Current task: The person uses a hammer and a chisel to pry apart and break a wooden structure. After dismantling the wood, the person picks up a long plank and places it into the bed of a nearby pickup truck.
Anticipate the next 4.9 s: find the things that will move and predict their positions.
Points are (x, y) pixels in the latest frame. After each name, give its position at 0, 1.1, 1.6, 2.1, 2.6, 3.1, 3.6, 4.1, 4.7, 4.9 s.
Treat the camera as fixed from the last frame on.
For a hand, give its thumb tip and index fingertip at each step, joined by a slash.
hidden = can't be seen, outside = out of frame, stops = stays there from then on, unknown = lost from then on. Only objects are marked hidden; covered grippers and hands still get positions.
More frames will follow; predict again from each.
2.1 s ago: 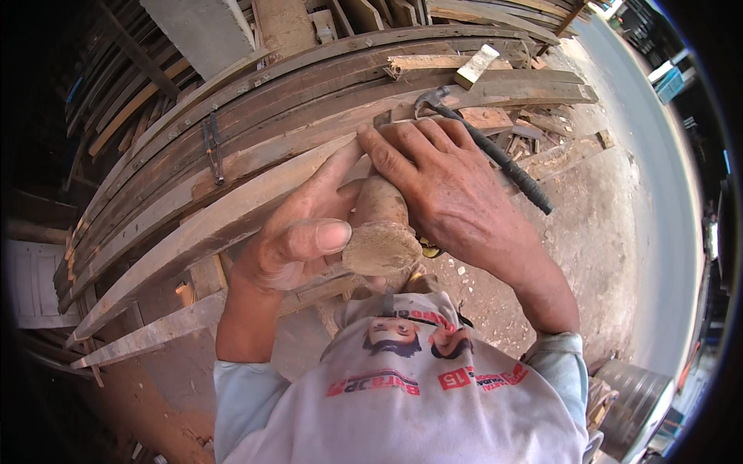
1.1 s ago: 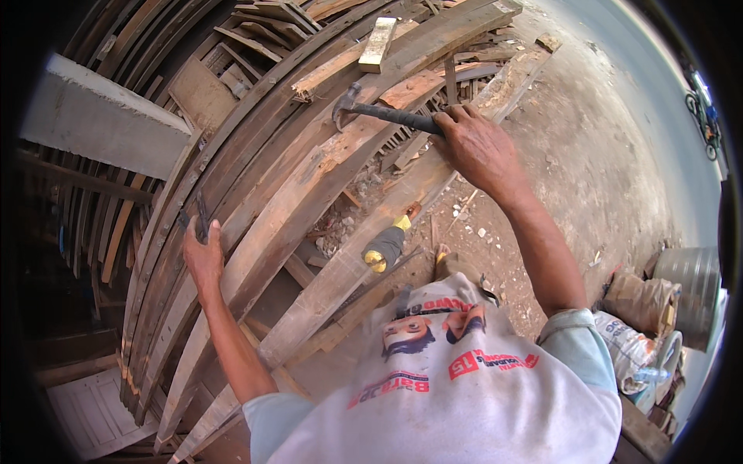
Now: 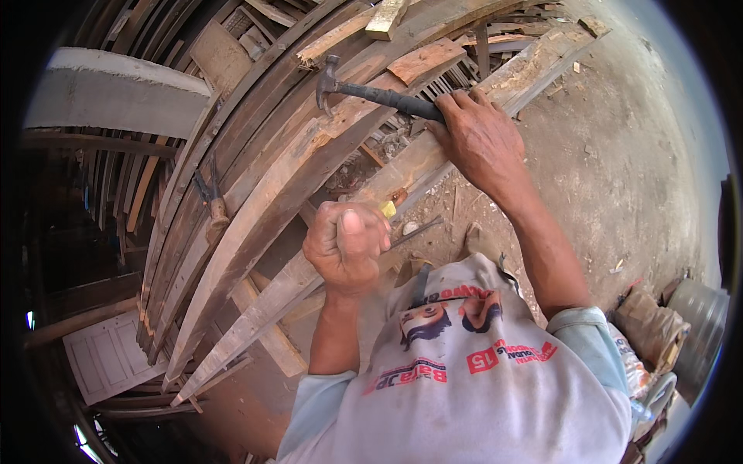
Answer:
claw hammer with black handle: (381, 97) (366, 107) (339, 105) (437, 110) (493, 130) (469, 147) (469, 177) (485, 193) (563, 201) (618, 204)
chisel with yellow and black handle: (381, 212) (392, 212) (374, 227) (385, 241) (347, 229) (348, 213) (361, 199) (367, 214) (478, 189) (520, 155)
left hand: (339, 214)/(362, 224) (403, 195)/(401, 210) (394, 228)/(382, 200) (407, 242)/(409, 229) (308, 225)/(336, 211) (314, 201)/(341, 188) (364, 208)/(370, 174) (381, 231)/(380, 195) (519, 206)/(505, 170) (559, 171)/(538, 138)
right hand: (440, 125)/(448, 114) (438, 132)/(450, 120) (439, 126)/(449, 105) (451, 167)/(466, 159) (481, 198)/(489, 192) (478, 206)/(487, 202) (480, 213)/(487, 211) (479, 240)/(489, 228) (539, 246)/(548, 236) (578, 241)/(587, 235)

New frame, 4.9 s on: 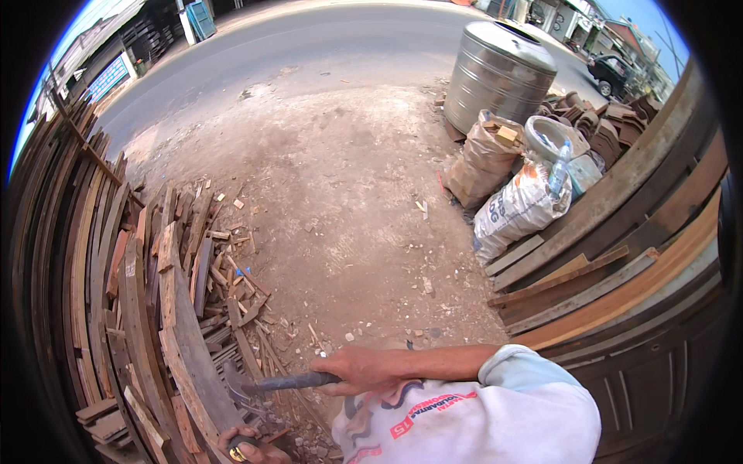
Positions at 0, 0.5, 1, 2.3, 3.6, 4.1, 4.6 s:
claw hammer with black handle: (279, 383) (278, 386) (289, 413) (296, 383) outside outside outside
chisel with yellow and black handle: (241, 448) outside outside outside outside stops
left hand: (246, 443)/(232, 427) (200, 456)/(212, 447) outside outside outside outside outside
right hand: (326, 392)/(324, 376) (322, 391)/(318, 378) (327, 419)/(317, 408) (329, 387)/(324, 374) outside outside outside

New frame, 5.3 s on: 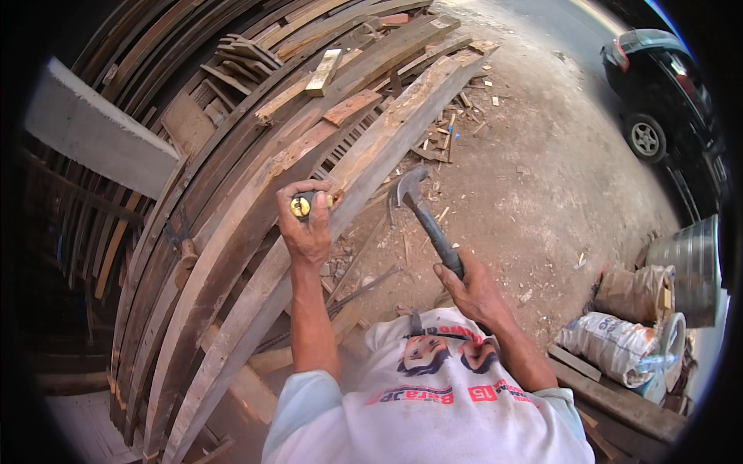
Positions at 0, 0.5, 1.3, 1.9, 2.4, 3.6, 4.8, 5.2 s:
claw hammer with black handle: (430, 226) (420, 240) (418, 244) (413, 249) (419, 225) (307, 122) (333, 141) (333, 141)
chisel with yellow and black handle: (306, 205) (296, 211) (296, 220) (296, 224) (290, 215) (309, 208) (290, 217) (284, 219)
left hand: (322, 196)/(311, 189) (302, 202)/(300, 196) (299, 212)/(297, 204) (297, 216)/(297, 208) (274, 204)/(282, 201) (287, 214)/(284, 200) (262, 212)/(269, 201) (260, 213)/(260, 205)
right hand: (436, 270)/(449, 266) (427, 279)/(436, 272) (426, 283)/(437, 280) (426, 287)/(437, 285) (438, 258)/(444, 254) (335, 144)/(333, 136) (707, 163)/(716, 173) (692, 164)/(699, 169)

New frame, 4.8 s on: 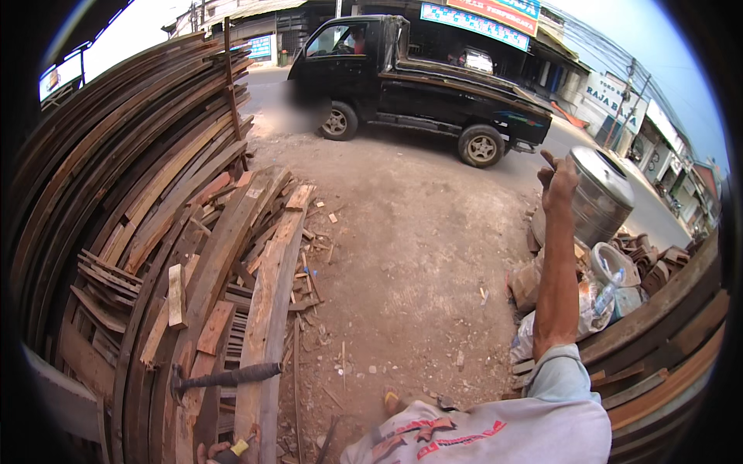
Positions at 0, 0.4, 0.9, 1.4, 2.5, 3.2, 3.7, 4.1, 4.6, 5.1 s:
chisel with yellow and black handle: (231, 454) (228, 459) (243, 439) hidden hidden hidden hidden hidden hidden hidden
left hand: (209, 462)/(205, 444) outside/(201, 453) (260, 438)/(230, 427) (255, 422)/(199, 418) (385, 169)/(379, 167) (351, 212)/(346, 214) (389, 134)/(387, 138) (385, 155)/(383, 158) (408, 137)/(407, 138) (487, 134)/(486, 136)
right hand: (555, 160)/(566, 154) (539, 175)/(547, 167) (491, 232)/(492, 226) (497, 253)/(496, 252) (441, 303)/(445, 310) (485, 104)/(491, 101) (490, 98)/(496, 96) (447, 123)/(449, 127) (476, 152)/(478, 156) (487, 179)/(486, 182)

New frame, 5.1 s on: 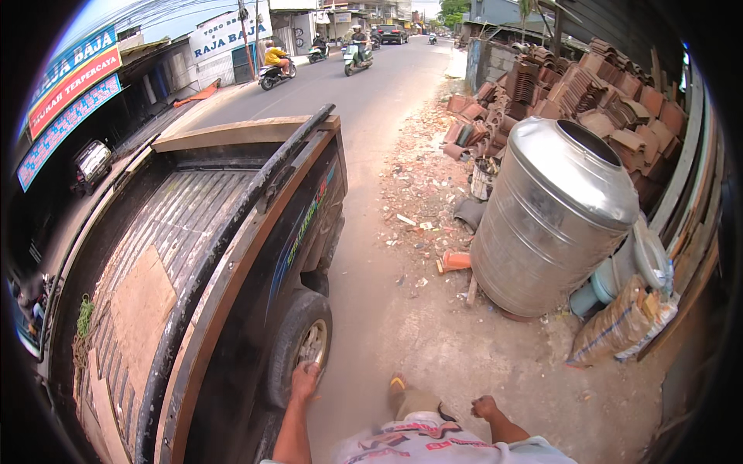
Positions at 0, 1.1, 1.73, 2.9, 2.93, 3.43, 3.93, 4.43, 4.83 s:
long squared wooden beam: (232, 132) (232, 132) (232, 132) (243, 138) (242, 139) (185, 176) (174, 161) (181, 153) (178, 143)
left hand: (316, 366)/(313, 366) (347, 251)/(348, 254) (356, 214)/(360, 222) (254, 136)/(247, 142) (253, 137)/(246, 143) (239, 152)/(232, 164) (211, 158)/(189, 163) (212, 150)/(194, 161) (219, 144)/(199, 150)
right hand: (467, 402)/(471, 404) (413, 203)/(417, 207) (310, 154)/(307, 157) (214, 146)/(194, 147) (213, 146)/(194, 147) (205, 151)/(186, 158) (180, 151)/(164, 159) (181, 144)/(167, 149) (176, 135)/(162, 139)

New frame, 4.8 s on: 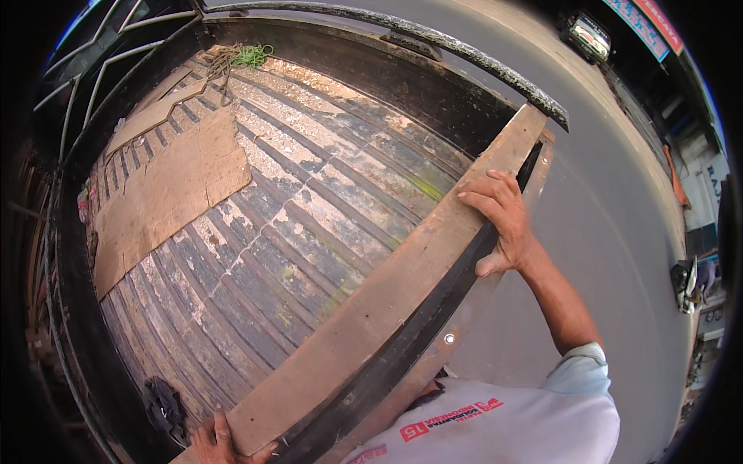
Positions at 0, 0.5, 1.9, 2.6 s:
long squared wooden beam: (377, 307) (371, 286) (417, 214) (395, 201)
left hand: (273, 442)/(215, 402) (259, 430)/(205, 393) (368, 312)/(296, 270) (348, 313)/(284, 274)
right hand: (462, 281)/(466, 202) (455, 236)/(459, 177) (490, 161)/(484, 131) (469, 154)/(465, 116)

